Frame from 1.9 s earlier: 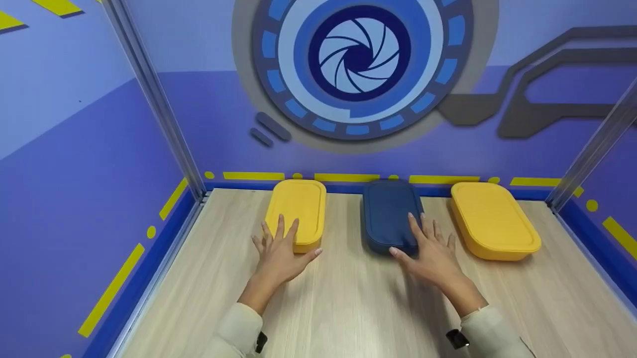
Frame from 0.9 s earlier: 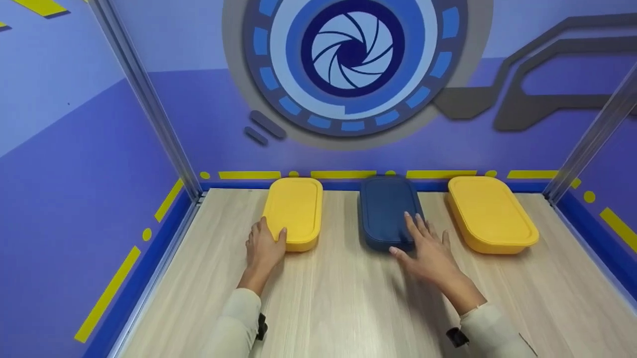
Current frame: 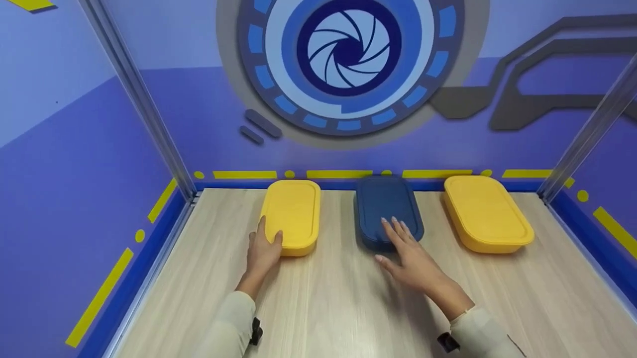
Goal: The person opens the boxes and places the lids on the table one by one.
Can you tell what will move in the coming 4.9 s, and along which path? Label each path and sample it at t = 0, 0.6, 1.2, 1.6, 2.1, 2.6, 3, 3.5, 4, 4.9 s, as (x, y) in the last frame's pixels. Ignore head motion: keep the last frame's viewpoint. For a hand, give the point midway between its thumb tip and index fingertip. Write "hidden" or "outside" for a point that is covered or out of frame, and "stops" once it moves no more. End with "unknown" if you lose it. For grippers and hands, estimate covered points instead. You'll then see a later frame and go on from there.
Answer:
yellow box lid: (291, 213) (300, 228) (308, 241) (308, 240) stops
yellow box base: (295, 252) (303, 270) (309, 284) (308, 284) (307, 282) (308, 282) (308, 282) (309, 282) (313, 283) hidden
left hand: (275, 227) (286, 245) (292, 256) (293, 257) (293, 255) (295, 254) (295, 254) (296, 254) (307, 257) (327, 263)
right hand: (381, 242) (353, 264) (345, 279) (335, 271) (332, 267) stops

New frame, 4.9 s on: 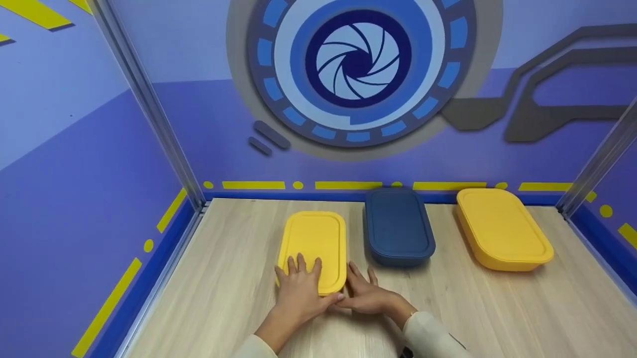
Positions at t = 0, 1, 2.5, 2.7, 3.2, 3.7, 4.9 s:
right hand: (338, 282) (339, 283) (338, 279) (341, 280) (343, 277) (344, 270) (340, 268)

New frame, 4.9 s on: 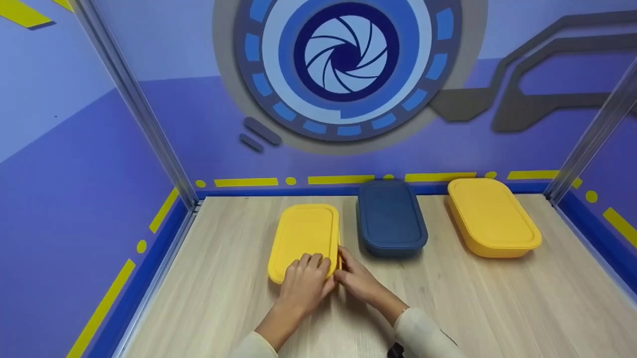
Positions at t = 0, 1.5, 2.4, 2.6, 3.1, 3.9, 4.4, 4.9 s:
yellow box lid: (305, 241) (300, 220) (280, 210) (278, 211) (271, 225) (267, 230) (259, 232) (256, 236)
yellow box base: hidden (324, 252) (308, 250) stops
left hand: (333, 271) (317, 247) (282, 229) (278, 227) (268, 231) (257, 236) (244, 241) (237, 247)

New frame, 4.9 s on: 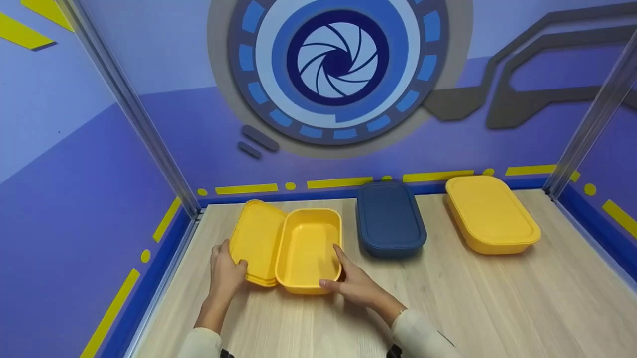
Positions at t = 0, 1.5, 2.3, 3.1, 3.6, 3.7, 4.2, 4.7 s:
left hand: (239, 253) (243, 265) (252, 273) (250, 272) (249, 271) (246, 268) (243, 272) (253, 289)

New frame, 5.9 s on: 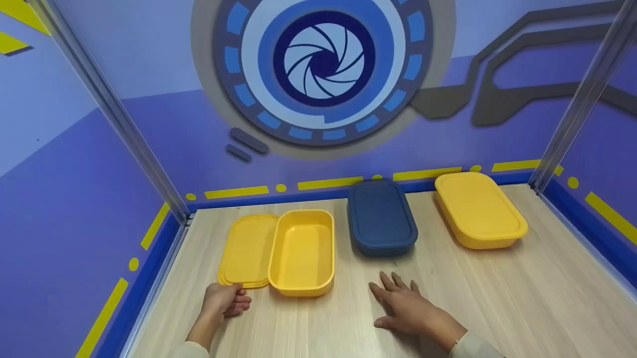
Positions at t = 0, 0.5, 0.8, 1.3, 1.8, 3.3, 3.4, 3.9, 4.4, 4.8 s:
yellow box lid: (248, 250) (250, 241) stops
yellow box base: (302, 253) (302, 253) (302, 253) (302, 253) (302, 253) (302, 250) (302, 249) (303, 232) (304, 220) (305, 219)
left hand: (246, 292) (250, 281) (252, 275) (251, 275) (250, 276) (305, 289) (307, 286) (309, 268) (309, 255) (308, 255)

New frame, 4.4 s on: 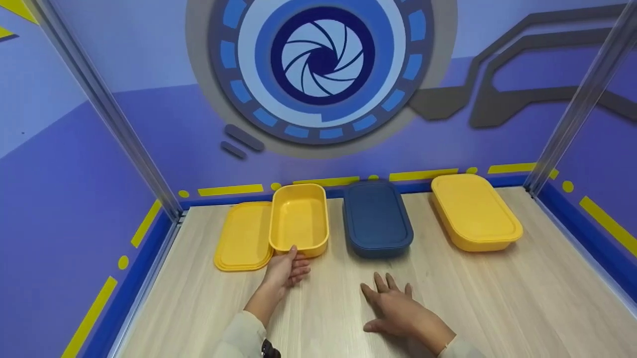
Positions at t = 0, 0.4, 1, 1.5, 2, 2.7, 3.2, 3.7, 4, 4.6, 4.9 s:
dark blue lidded box: (377, 219) (377, 219) (377, 219) (377, 219) (377, 219) (376, 219) (376, 221) (379, 233) (380, 250) (383, 266) (382, 266)
left hand: (303, 255) (302, 255) (301, 273) (299, 285) (292, 287) (287, 290) (285, 292) (290, 290) (293, 291) (297, 290) (305, 290)
right hand: (367, 310) (366, 309) (372, 297) (405, 267) (411, 239) (401, 223) (403, 226) (405, 240) (407, 255) (411, 278) (412, 278)

